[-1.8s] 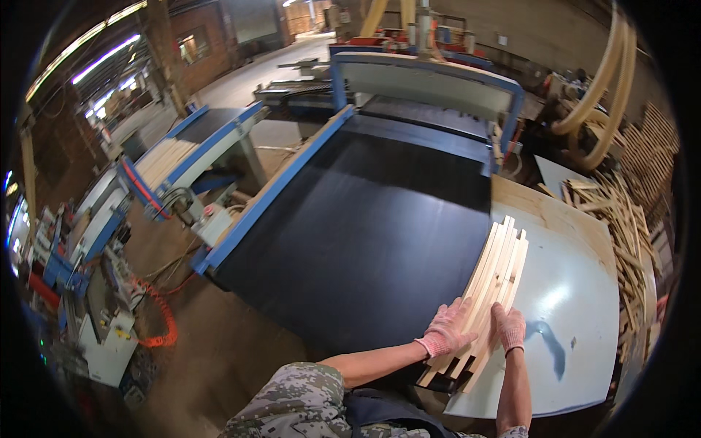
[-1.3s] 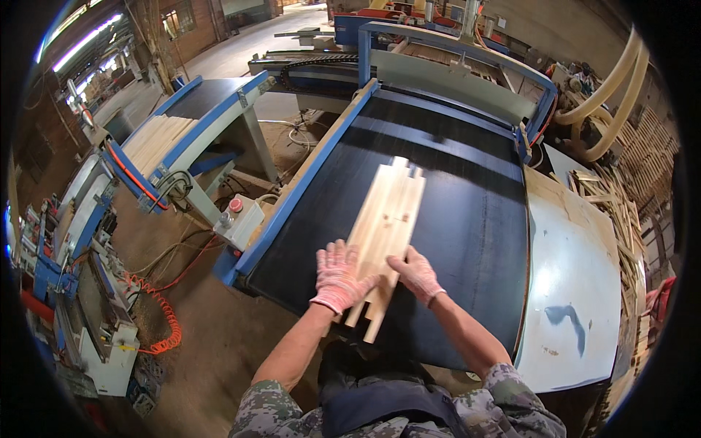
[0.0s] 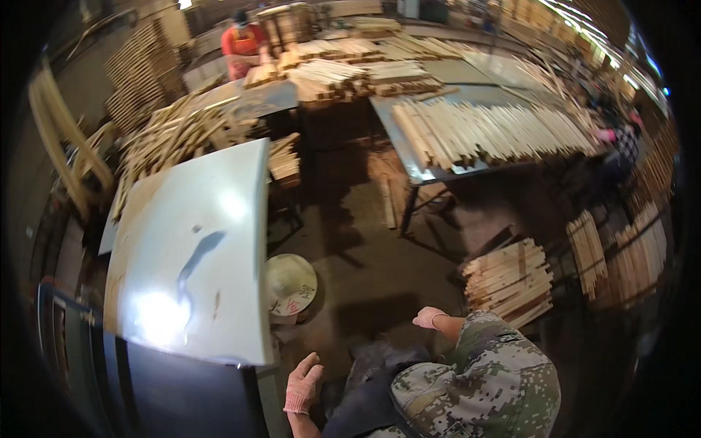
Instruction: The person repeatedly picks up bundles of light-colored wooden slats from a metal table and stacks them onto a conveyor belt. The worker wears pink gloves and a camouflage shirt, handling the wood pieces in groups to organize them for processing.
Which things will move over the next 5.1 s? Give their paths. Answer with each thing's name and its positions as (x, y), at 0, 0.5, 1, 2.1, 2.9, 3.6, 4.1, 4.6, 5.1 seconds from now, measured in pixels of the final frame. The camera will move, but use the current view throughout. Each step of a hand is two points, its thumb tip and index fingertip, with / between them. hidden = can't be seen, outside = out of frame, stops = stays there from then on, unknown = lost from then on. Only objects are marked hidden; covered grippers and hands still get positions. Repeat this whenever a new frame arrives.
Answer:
small handful of wooden slats: hidden hidden (432, 135) (430, 136) (432, 145) (474, 162) (534, 280) (520, 310) (520, 311)
left hand: (319, 369)/(314, 357) (337, 348)/(332, 349) (330, 247)/(327, 251) (358, 222)/(359, 228) (427, 151)/(432, 159) (472, 174)/(471, 178) (448, 193)/(445, 198) (383, 207)/(381, 211) (408, 201)/(403, 206)
right hand: (413, 321)/(419, 322) (431, 310)/(433, 315) (441, 246)/(445, 250) (436, 174)/(448, 162) (441, 156)/(435, 168) (463, 179)/(474, 179) (513, 289)/(512, 295) (501, 319)/(505, 329) (481, 321)/(487, 330)

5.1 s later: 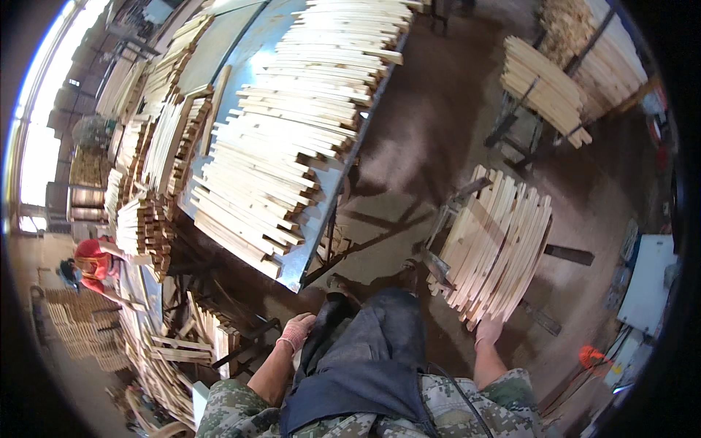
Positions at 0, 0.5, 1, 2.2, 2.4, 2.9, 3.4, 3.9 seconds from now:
wide bundle of pale wooden slats: (252, 205) (252, 205) (252, 205) (243, 190) (248, 193) (258, 229) (232, 250) (184, 341)
left hand: (313, 315)/(316, 315) (292, 303)/(299, 303) (272, 265)/(275, 264) (232, 247)/(239, 244) (235, 247)/(244, 243) (256, 277)/(263, 273) (237, 300)/(245, 294) (210, 397)/(213, 385)
right hand: (487, 313)/(500, 310) (396, 304)/(400, 305) (339, 198)/(358, 175) (280, 161)/(286, 143) (286, 165)/(294, 148) (301, 202)/(309, 193) (281, 205)/(288, 199) (209, 232)/(213, 235)

